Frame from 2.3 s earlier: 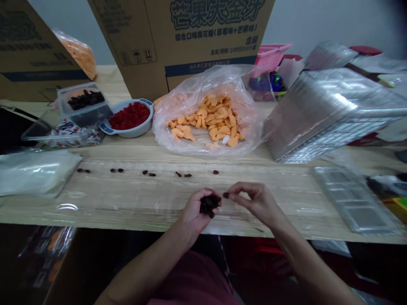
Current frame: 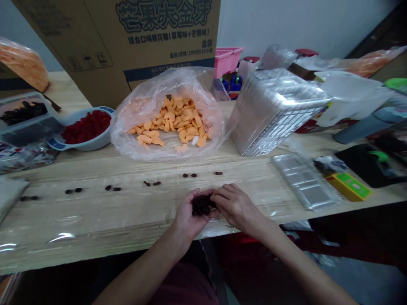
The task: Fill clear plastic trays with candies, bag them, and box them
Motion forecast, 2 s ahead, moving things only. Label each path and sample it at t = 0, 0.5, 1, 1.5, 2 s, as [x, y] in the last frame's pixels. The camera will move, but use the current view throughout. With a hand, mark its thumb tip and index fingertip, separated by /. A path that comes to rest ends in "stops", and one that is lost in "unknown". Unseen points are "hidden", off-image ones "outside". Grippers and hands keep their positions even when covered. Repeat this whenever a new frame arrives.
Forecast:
handful of dark candies: [202, 205] [209, 204] [210, 202] [218, 207] [222, 206]
dark oval candy: hidden [239, 170] [229, 173] stops
dark oval candy: hidden hidden hidden [245, 179] [254, 173]
left hand: [200, 190]/[209, 190] [206, 190]/[217, 191] [203, 186]/[218, 188] [213, 191]/[228, 193] [212, 184]/[234, 191]
right hand: [216, 203]/[211, 203] [242, 171]/[241, 171] [231, 173]/[228, 176] [248, 180]/[247, 182] [255, 176]/[251, 177]

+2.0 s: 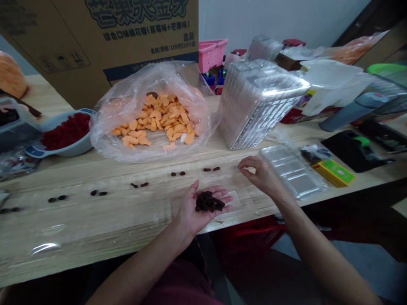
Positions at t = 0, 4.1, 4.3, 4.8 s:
handful of red candies: hidden [54, 151] [44, 186] [1, 238]
left hand: [199, 182]/[220, 186] [52, 142]/[46, 138] [45, 174]/[37, 174] outside
right hand: [240, 170]/[237, 171] [116, 178]/[129, 172] [53, 186]/[75, 178] outside/[5, 213]

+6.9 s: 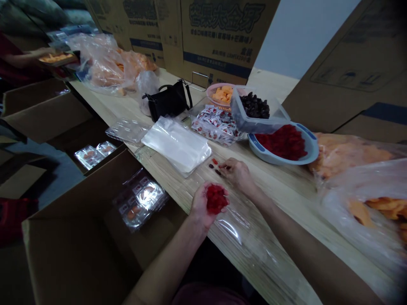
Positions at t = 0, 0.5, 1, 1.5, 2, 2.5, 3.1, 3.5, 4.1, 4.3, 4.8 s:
handful of red candies: [216, 199] [229, 214] [222, 214] [230, 213] [229, 211] [240, 221] [238, 223] [242, 224] [254, 236] [258, 237] [258, 239]
red oval candy: hidden hidden hidden [231, 193] [231, 171] stops
left hand: [210, 180]/[221, 187] [225, 197]/[235, 200] [218, 191]/[225, 202] [220, 188]/[234, 201] [223, 197]/[235, 198] [236, 206]/[245, 207] [235, 207]/[246, 209] [230, 201]/[251, 210] [249, 213]/[265, 221] [253, 216]/[267, 222] [247, 213]/[270, 223]
right hand: [222, 169]/[219, 170] [237, 202]/[234, 204] [231, 179]/[225, 180] [232, 193]/[230, 192] [231, 173]/[228, 176] [243, 209]/[240, 208] [253, 180]/[251, 181] [248, 183]/[245, 186] [261, 234]/[253, 228] [270, 229]/[264, 228] [260, 190]/[257, 194]

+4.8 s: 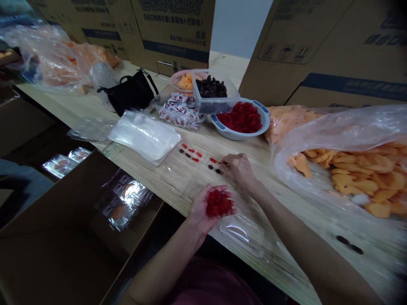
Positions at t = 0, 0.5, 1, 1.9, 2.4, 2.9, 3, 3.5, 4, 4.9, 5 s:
handful of red candies: [219, 203] [225, 209] [225, 208] [220, 203] [219, 202] [226, 208] [230, 212] [235, 214] [243, 221] [251, 223] [255, 228]
red oval candy: hidden hidden hidden [240, 188] [230, 169] stops
left hand: [211, 185]/[227, 188] [217, 186]/[233, 193] [217, 186]/[234, 193] [213, 184]/[228, 189] [210, 183]/[226, 188] [216, 189]/[234, 193] [220, 191]/[239, 197] [224, 193]/[245, 199] [232, 197]/[252, 205] [251, 210]/[264, 209] [257, 215]/[270, 214]
right hand: [223, 164]/[222, 168] [227, 195]/[223, 197] [235, 174]/[233, 177] [240, 189]/[240, 188] [230, 170]/[229, 175] [243, 208]/[239, 208] [248, 213]/[245, 214] [250, 181]/[248, 184] [263, 219]/[255, 219] [269, 230]/[264, 229] [272, 235]/[269, 236]

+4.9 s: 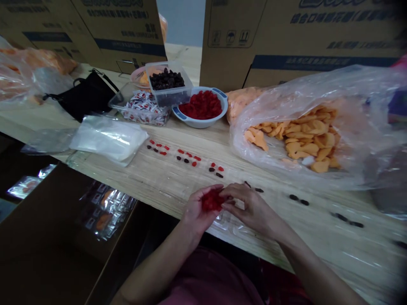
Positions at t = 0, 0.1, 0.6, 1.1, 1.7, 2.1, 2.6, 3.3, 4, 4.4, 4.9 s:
handful of red candies: [212, 200] [214, 204] [219, 203] [216, 202] [215, 205] [221, 207] [229, 210] [242, 215] [250, 214] [258, 219] [255, 219]
left hand: [211, 189]/[221, 185] [216, 191]/[225, 188] [215, 191]/[224, 192] [213, 189]/[223, 189] [211, 189]/[222, 191] [215, 190]/[230, 193] [225, 193]/[241, 197] [237, 198]/[256, 201] [243, 195]/[263, 199] [251, 197]/[272, 202] [252, 196]/[272, 202]
right hand: [223, 202]/[221, 202] [226, 205]/[224, 207] [236, 170]/[233, 171] [232, 200]/[229, 199] [234, 178]/[231, 182] [238, 210]/[234, 210] [253, 177]/[251, 179] [259, 213]/[254, 213] [265, 181]/[259, 184] [276, 215]/[267, 214] [281, 187]/[278, 190]

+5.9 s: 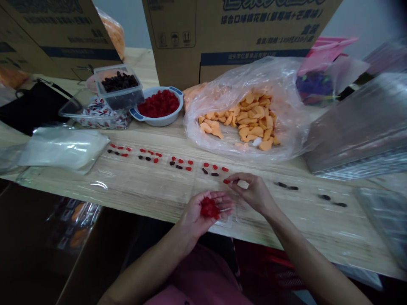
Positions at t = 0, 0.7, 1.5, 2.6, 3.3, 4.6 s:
handful of red candies: [210, 208] [222, 213] [239, 196] [257, 188] [260, 194] [267, 194]
red oval candy: hidden hidden hidden hidden [270, 188] [264, 172]
left hand: [211, 194]/[224, 194] [217, 188]/[231, 194] [231, 177]/[247, 184] [260, 191]/[258, 184] [272, 184]/[263, 186] [273, 193]/[271, 187]
right hand: [229, 183]/[225, 183] [227, 200]/[221, 201] [248, 170]/[243, 171] [259, 169]/[259, 170] [275, 187]/[272, 187] [271, 177]/[267, 179]

